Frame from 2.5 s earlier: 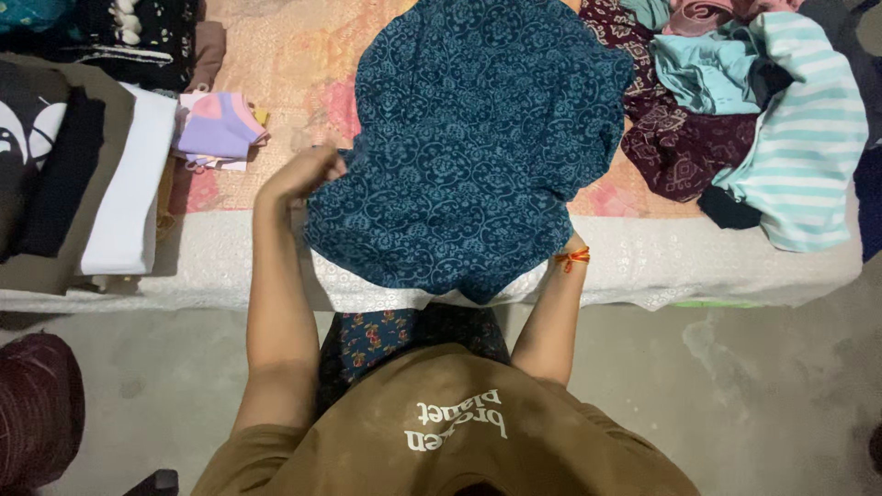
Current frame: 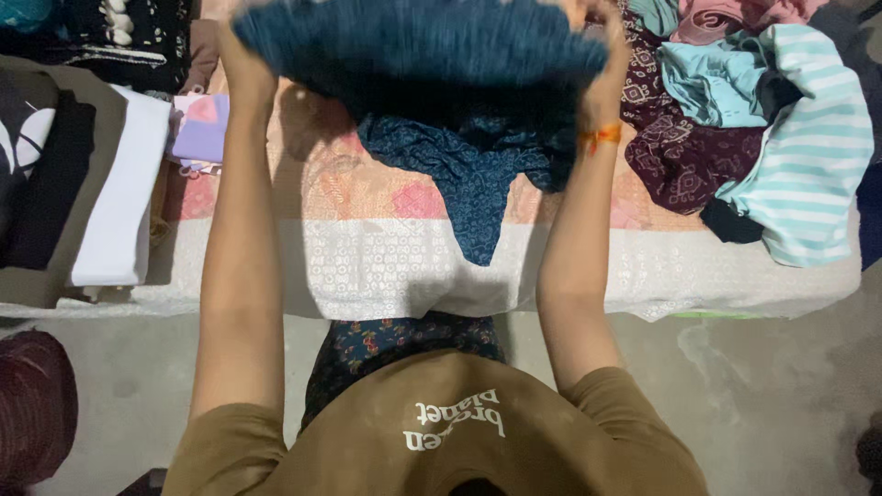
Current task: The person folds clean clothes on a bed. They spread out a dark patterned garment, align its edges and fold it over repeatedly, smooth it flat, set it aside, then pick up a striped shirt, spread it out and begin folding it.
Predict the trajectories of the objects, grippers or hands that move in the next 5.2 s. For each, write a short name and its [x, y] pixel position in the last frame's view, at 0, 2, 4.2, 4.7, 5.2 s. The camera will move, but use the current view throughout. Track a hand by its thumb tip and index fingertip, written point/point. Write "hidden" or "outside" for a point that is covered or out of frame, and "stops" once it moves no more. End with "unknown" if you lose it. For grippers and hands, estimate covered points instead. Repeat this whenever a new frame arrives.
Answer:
dark blue patterned garment: [441, 83] [444, 5] [406, 108] [401, 112] [401, 123]
right hand: [578, 46]/[564, 41] [592, 3]/[598, 7] [500, 120]/[509, 92] [499, 159]/[509, 88] [502, 157]/[502, 124]

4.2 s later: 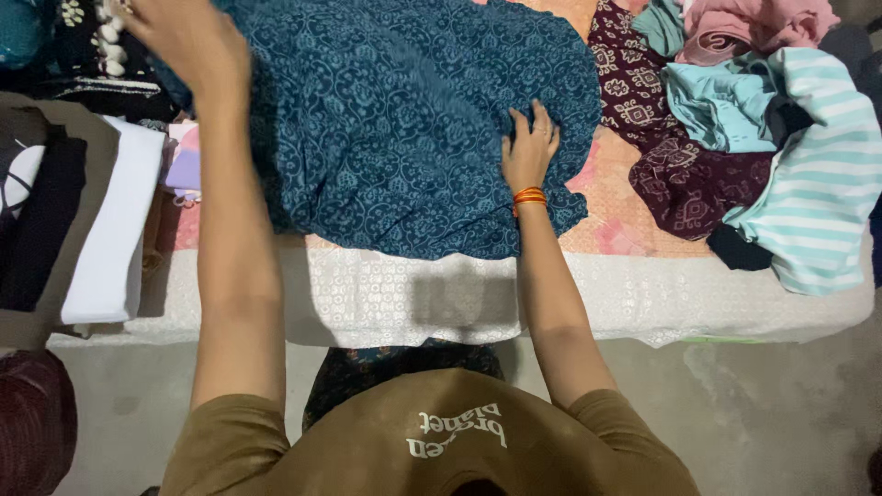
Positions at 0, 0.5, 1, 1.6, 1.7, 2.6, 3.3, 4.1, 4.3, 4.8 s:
dark blue patterned garment: [407, 124] [402, 126] [403, 137] [431, 171] [434, 177] [425, 145] [426, 143] [476, 133] [475, 151] [473, 149]
left hand: [189, 1]/outside [337, 161]/[332, 96] [333, 176]/[327, 142] [323, 176]/[326, 127] [328, 189]/[334, 132] [365, 124]/[332, 78] [345, 184]/[323, 113] [378, 147]/[408, 117] [365, 169]/[393, 137] [393, 226]/[359, 194]
right hand: [502, 134]/[511, 106] [501, 174]/[511, 102] [505, 171]/[505, 137] [585, 198]/[584, 161] [604, 202]/[608, 163] [488, 119]/[522, 76] [414, 175]/[413, 124] [394, 161]/[405, 101] [397, 192]/[385, 123] [430, 213]/[427, 138]

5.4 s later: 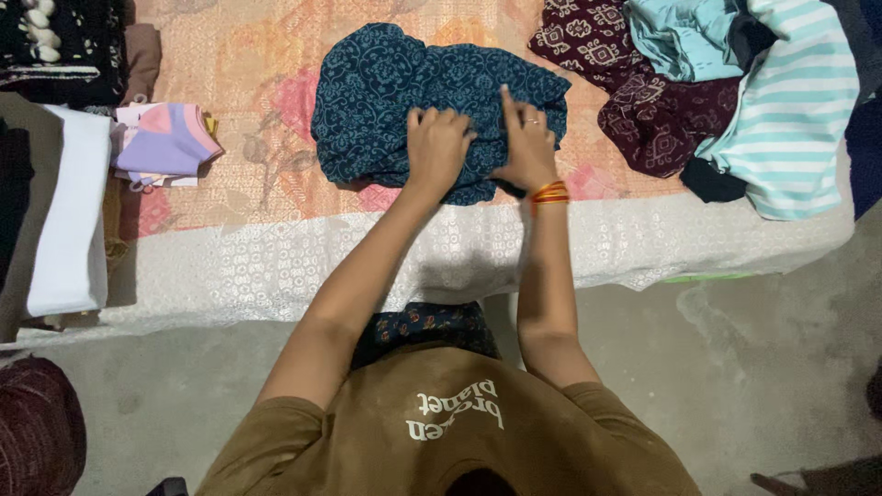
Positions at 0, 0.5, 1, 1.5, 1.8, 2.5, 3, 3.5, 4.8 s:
dark blue patterned garment: [438, 110] [441, 113] [441, 113] [442, 120] [439, 118] [446, 114] [444, 112] [415, 99] [390, 136]
left hand: [476, 133]/[467, 119] [448, 72]/[437, 97] [456, 77]/[449, 91] [429, 137]/[402, 91] [438, 184]/[414, 103] [420, 148]/[451, 108] [419, 130]/[425, 111] [408, 126]/[395, 84] [400, 112]/[390, 71]
right hand: [491, 174]/[508, 89] [488, 112]/[517, 105] [538, 57]/[544, 81] [529, 143]/[562, 116] [499, 132]/[552, 80] [479, 126]/[506, 96] [483, 122]/[506, 94] [453, 100]/[484, 81] [399, 105]/[393, 61]

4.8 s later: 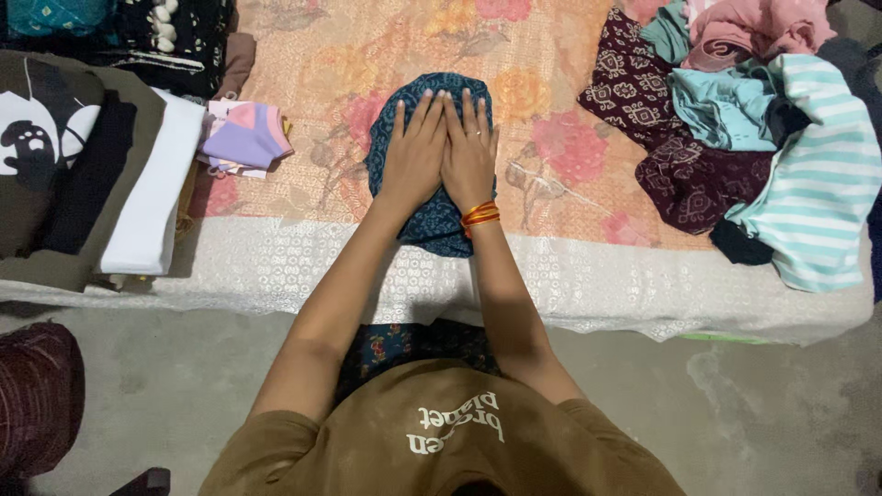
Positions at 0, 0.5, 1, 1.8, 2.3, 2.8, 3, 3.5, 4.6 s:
dark blue patterned garment: [433, 163] [430, 188] [431, 194] [437, 165] [442, 163] [441, 156] [433, 128] outside outside
left hand: [446, 142]/[443, 105] [434, 166]/[424, 130] [431, 167]/[422, 135] [424, 144]/[381, 144] [413, 156]/[418, 157] [404, 160]/[411, 150] [387, 134]/[396, 122] outside outside
right hand: [445, 136]/[447, 97] [432, 163]/[440, 128] [427, 163]/[438, 134] [462, 161]/[483, 146] [480, 160]/[464, 150] [480, 166]/[468, 149] [472, 150]/[460, 128] outside outside

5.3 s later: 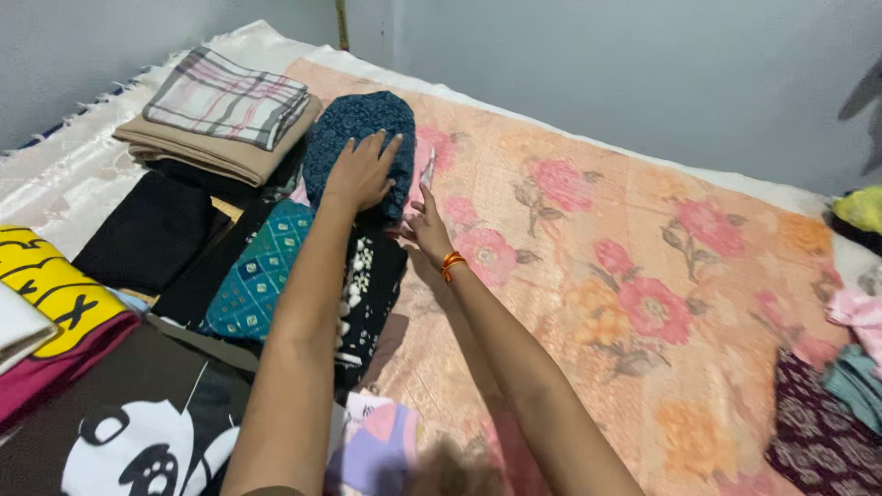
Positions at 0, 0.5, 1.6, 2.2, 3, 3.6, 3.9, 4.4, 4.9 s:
dark blue patterned garment: [361, 152] [374, 169] [374, 169] [374, 169] [374, 169] [374, 169] [374, 169] [374, 169] hidden
mint and white striped shirt: outside outside outside outside [667, 417] [626, 435] [603, 426] [760, 397] [575, 478]
left hand: [398, 182]/[403, 130] [487, 297]/[493, 256] outside/[727, 486] [704, 488]/[715, 458] [575, 394]/[568, 354] [499, 380]/[489, 349] [485, 318]/[481, 299] [475, 260]/[485, 250] outside/[480, 471]
right hand: [404, 213]/[423, 176] [472, 308]/[491, 258] outside outside [635, 367]/[681, 327] [687, 327]/[699, 327] [694, 329]/[670, 318] [787, 307]/[826, 277] [669, 463]/[669, 472]

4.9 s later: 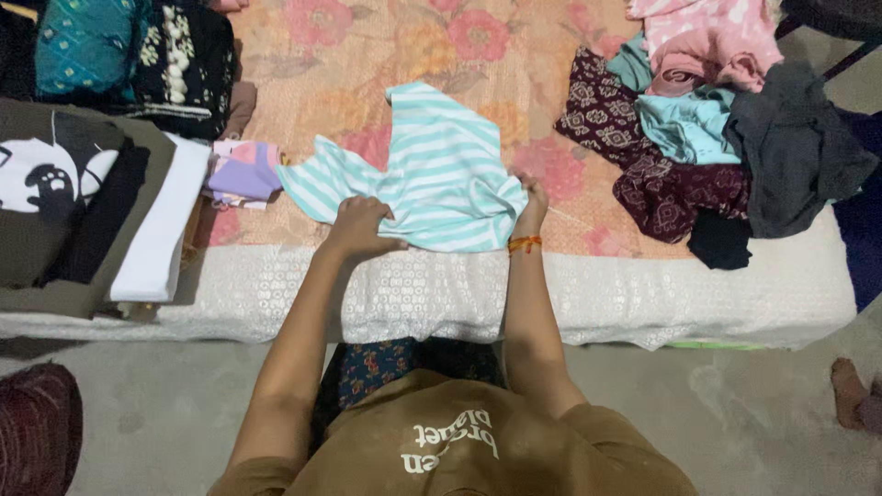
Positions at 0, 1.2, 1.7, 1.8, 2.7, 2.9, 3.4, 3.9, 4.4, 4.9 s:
mint and white striped shirt: [430, 182] [453, 180] [452, 139] [458, 134] [450, 159] [436, 165] [445, 162] [452, 166] [457, 186] [421, 184]
left hand: [398, 244]/[388, 222] [419, 249]/[421, 223] [286, 120]/[298, 108] [283, 108]/[302, 98] [344, 114]/[293, 61] [370, 182]/[330, 134] [418, 229]/[412, 202] [399, 201]/[382, 172] [366, 178]/[360, 175] [272, 177]/[285, 180]
right hand: [525, 176]/[522, 181] [598, 171]/[574, 140] [656, 160]/[633, 132] [662, 155]/[641, 124] [572, 71]/[587, 46] [487, 138]/[503, 111] [408, 263]/[404, 201] [448, 244]/[436, 232] [472, 274]/[471, 247] [523, 225]/[515, 208]

